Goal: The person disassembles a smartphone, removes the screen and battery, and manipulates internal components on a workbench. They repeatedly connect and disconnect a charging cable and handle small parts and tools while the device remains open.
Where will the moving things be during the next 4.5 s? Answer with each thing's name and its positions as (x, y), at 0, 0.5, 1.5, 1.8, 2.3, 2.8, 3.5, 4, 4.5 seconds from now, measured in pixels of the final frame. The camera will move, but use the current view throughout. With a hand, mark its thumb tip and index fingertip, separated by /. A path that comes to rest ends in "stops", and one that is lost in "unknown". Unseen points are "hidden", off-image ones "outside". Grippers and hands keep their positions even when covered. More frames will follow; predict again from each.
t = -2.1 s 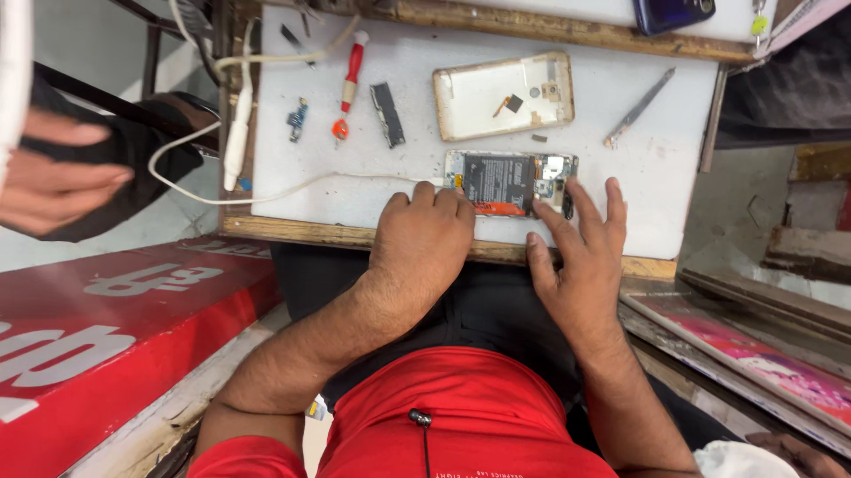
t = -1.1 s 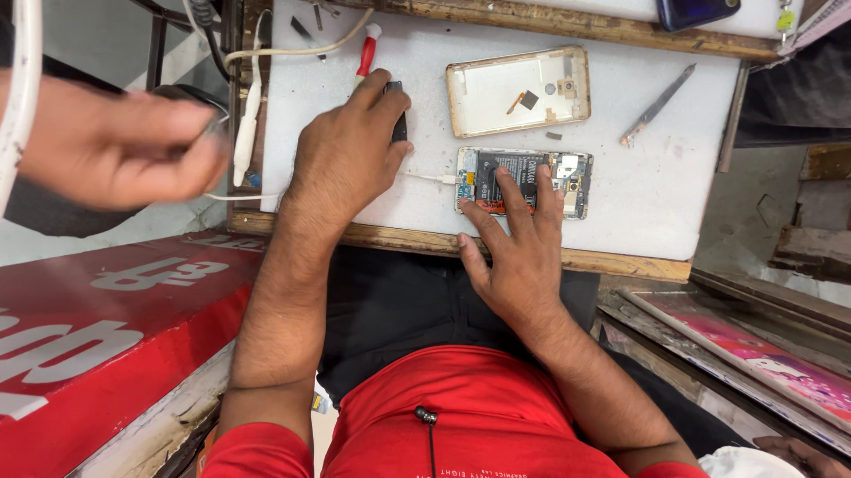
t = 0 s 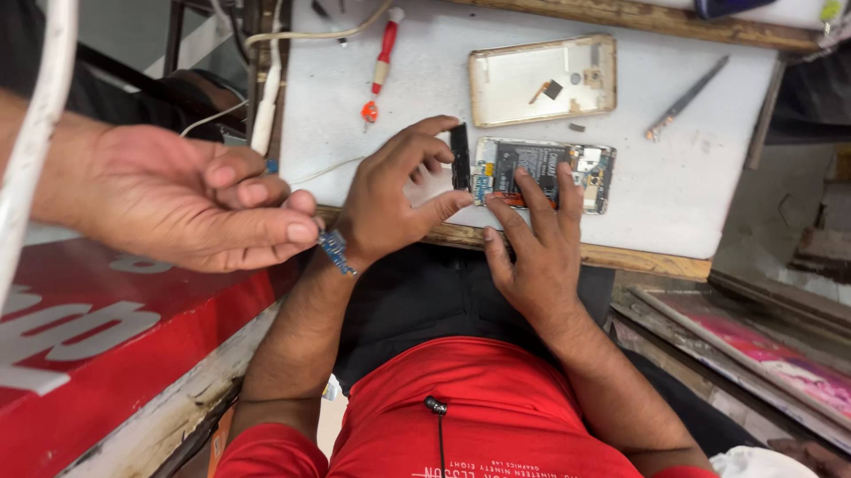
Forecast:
black rectangular speaker module: (460, 157) (473, 165) (425, 123) stops
small blue circuit board: (336, 251) (336, 251) (336, 251) (336, 251) (336, 251) (336, 251) (336, 251) (336, 251) (311, 117)
left hand: (460, 199)/(446, 160) (472, 208)/(468, 157) (427, 149)/(435, 134) (430, 159)/(438, 138) (463, 184)/(462, 162) (452, 177)/(452, 161) (451, 178)/(448, 163) (388, 180)/(385, 164) (327, 129)/(306, 113)

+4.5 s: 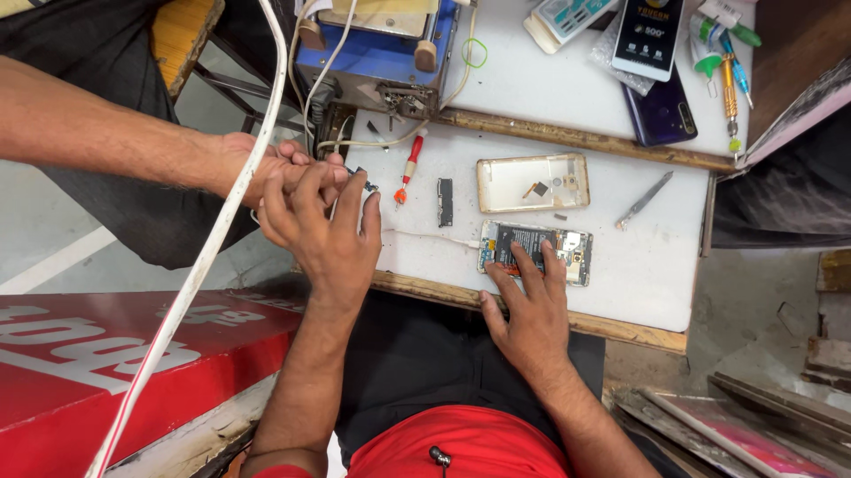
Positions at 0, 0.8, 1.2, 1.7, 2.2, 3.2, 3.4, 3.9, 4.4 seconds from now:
left hand: (373, 194)/(361, 180) (356, 210)/(328, 198) (355, 198)/(335, 197) (379, 197)/(365, 178) (461, 247)/(464, 229) (473, 268)/(487, 244) (480, 267)/(486, 246) (489, 269)/(484, 251) (491, 279)/(481, 262)
right hand: (485, 295)/(489, 265) (488, 291)/(492, 264) (489, 291)/(492, 264) (488, 291)/(490, 263) (482, 292)/(487, 263) (567, 278)/(569, 255) (570, 280)/(569, 257) (519, 308)/(517, 278) (577, 306)/(573, 298)

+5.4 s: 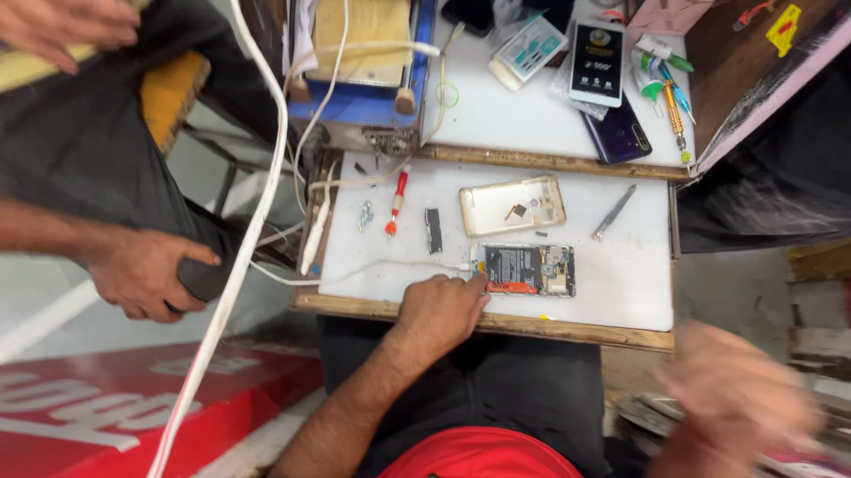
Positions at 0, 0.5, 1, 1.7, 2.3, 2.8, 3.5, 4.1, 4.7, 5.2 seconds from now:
white charging cable: (384, 260) (384, 260) (384, 260) (384, 260) (382, 254) (392, 250) (411, 242) stops
left hand: (487, 301)/(479, 281) (482, 303)/(475, 293) (481, 308)/(476, 291) (441, 250)/(434, 207) (448, 255)/(456, 248) (457, 255)/(457, 254) (457, 240)/(453, 234) (469, 315)/(485, 279) (467, 312)/(481, 275) (476, 301)/(480, 277)
right hand: (652, 333)/(640, 327) (482, 329)/(487, 289) (479, 327)/(486, 289) (473, 321)/(480, 287) (472, 322)/(480, 288) (472, 321)/(480, 288) (474, 321)/(482, 287) (475, 325)/(486, 294) (474, 323)/(482, 288) (558, 299)/(562, 275)

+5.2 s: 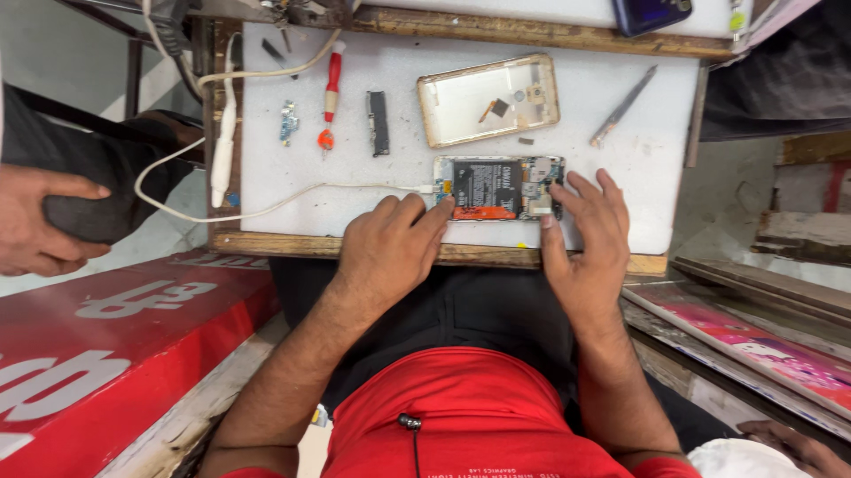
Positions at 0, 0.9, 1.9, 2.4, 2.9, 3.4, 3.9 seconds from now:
opened smartphone with exposed battery: (500, 187) (500, 187) (497, 185) (517, 151) (513, 168) (497, 194) (491, 193)
white charging cable: (322, 185) (322, 185) (322, 185) (331, 169) (324, 174) (319, 186) (318, 187)
left hand: (444, 230)/(447, 201) (446, 227)/(446, 201) (444, 220)/(446, 188) (453, 157)/(448, 144) (449, 179)/(446, 157) (441, 227)/(450, 199) (440, 223)/(460, 196)
right hand: (544, 221)/(550, 192) (537, 162)/(553, 124) (531, 218)/(553, 156) (592, 159)/(577, 141) (543, 184)/(565, 141) (520, 221)/(506, 193) (501, 226)/(477, 176)

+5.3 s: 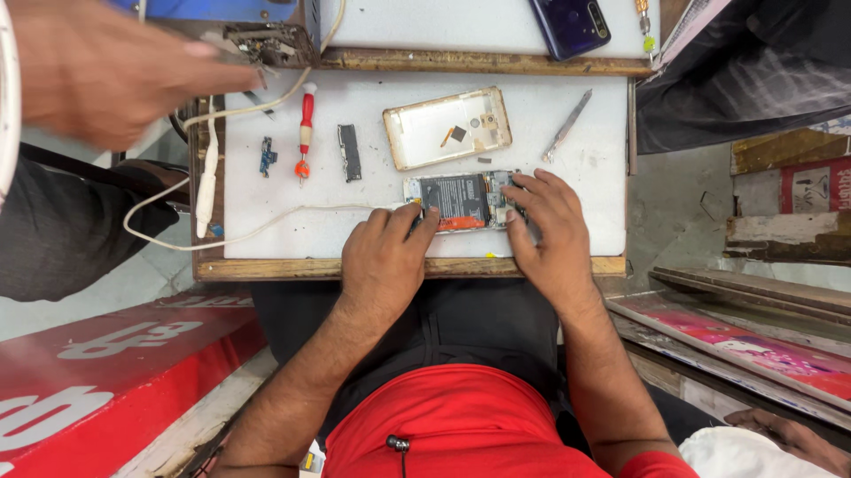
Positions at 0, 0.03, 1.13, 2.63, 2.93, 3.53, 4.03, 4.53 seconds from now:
opened smartphone with exposed battery: (464, 202) (464, 202) (464, 202) (478, 160) (463, 129) (439, 114) (450, 120) (457, 123)
white charging cable: (300, 207) (300, 207) (300, 207) (305, 184) (290, 196) (183, 229) (186, 236) (183, 239)
left hand: (414, 242)/(432, 211) (415, 243)/(432, 211) (420, 246)/(430, 209) (414, 183)/(428, 153) (397, 149)/(398, 129) (402, 156)/(415, 154) (405, 156)/(415, 156) (409, 159)/(416, 156)
right hand: (514, 217)/(509, 191) (510, 218)/(506, 191) (500, 215)/(501, 183) (531, 158)/(533, 128) (543, 155)/(532, 129) (473, 143)/(459, 140) (489, 146)/(474, 148) (502, 147)/(481, 149)

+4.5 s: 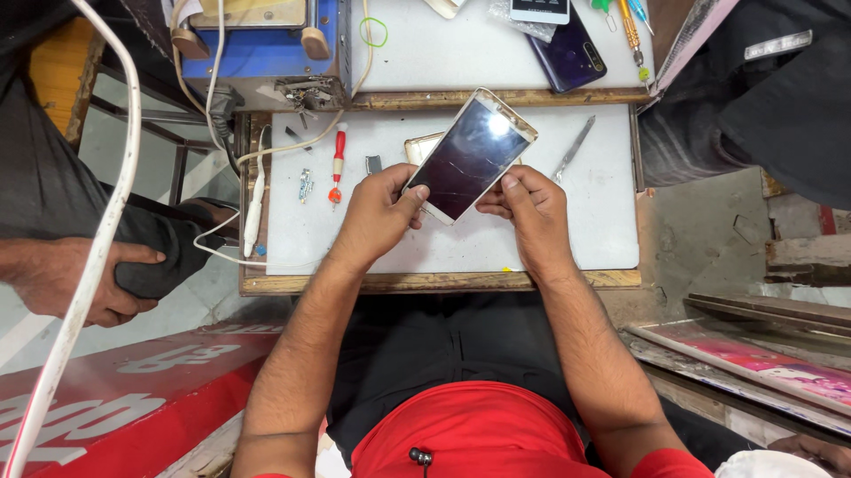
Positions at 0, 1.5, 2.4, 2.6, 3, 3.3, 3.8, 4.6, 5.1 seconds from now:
opened smartphone with exposed battery: (468, 157) (486, 259) (458, 225) stops
white charging cable: (233, 258) (332, 211) (311, 233) stops
tiny grey metal bracket: (497, 183) (497, 183) (497, 183) (492, 178) (492, 249) (493, 308) hidden hidden hidden
left hand: (427, 189)/(433, 186) (428, 217)/(438, 218) (408, 258)/(424, 232) (410, 262)/(423, 233) (442, 262)/(455, 243) (476, 300)/(486, 290) (483, 246)/(479, 242) (488, 235)/(484, 225) (488, 235)/(479, 227)
right hand: (508, 176)/(490, 179) (452, 261)/(468, 230) (508, 189)/(508, 176) (496, 184)/(501, 176) (501, 247)/(497, 243) (498, 308)/(489, 303) (512, 257)/(507, 243) (499, 263)/(496, 251) (502, 263)/(497, 252)

